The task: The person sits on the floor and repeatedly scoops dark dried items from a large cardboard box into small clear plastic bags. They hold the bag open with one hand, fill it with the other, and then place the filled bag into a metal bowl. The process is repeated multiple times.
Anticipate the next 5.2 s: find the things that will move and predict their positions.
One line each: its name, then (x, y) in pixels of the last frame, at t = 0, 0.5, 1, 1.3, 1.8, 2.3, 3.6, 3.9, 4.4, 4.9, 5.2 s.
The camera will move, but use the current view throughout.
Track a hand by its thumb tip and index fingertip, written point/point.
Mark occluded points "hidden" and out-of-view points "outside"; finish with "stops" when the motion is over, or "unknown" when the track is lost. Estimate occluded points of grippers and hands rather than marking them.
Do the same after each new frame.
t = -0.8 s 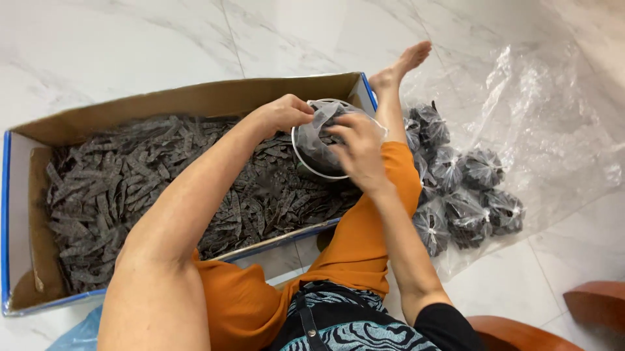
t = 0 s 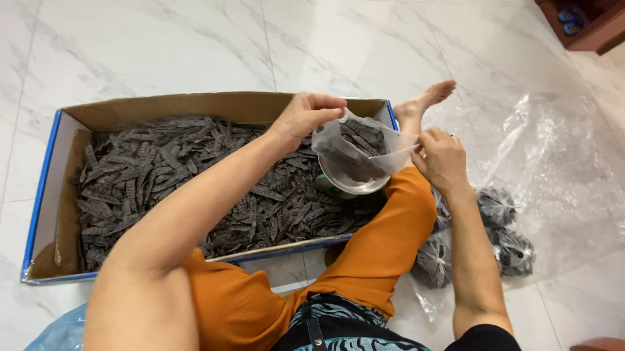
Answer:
small clear plastic bag of dark dried pods: (355, 149) (274, 197) (251, 220) (255, 212) (261, 204) (267, 203) (267, 208) (266, 209) (264, 217) stops
left hand: (339, 111)/(344, 104) (265, 153)/(265, 120) (258, 207)/(264, 185) (255, 197)/(252, 189) (254, 197)/(251, 191) (268, 201)/(264, 199) (262, 201)/(270, 195) (270, 205)/(273, 195) (269, 205)/(269, 205) (266, 201)/(263, 200) (269, 206)/(266, 201)
right hand: (414, 152)/(419, 147) (273, 169)/(270, 160) (255, 213)/(257, 209) (270, 183)/(265, 185) (267, 205)/(268, 201) (271, 195)/(273, 201) (281, 195)/(281, 191) (272, 203)/(269, 197) (272, 206)/(268, 198) (279, 204)/(276, 208) (272, 213)/(275, 216)

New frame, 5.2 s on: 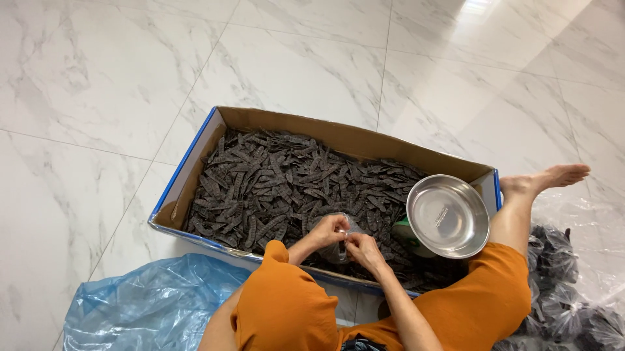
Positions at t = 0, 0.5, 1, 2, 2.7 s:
small clear plastic bag of dark dried pods: (338, 241) (333, 240) (325, 231) stops
left hand: (346, 236)/(344, 230) (344, 235)/(353, 228) (338, 239)/(344, 235) (331, 239)/(335, 234) (327, 237)/(327, 240)
right hand: (348, 243)/(349, 248) (350, 234)/(348, 228) (342, 233)/(336, 232) (338, 234)/(336, 237) (339, 230)/(342, 229)

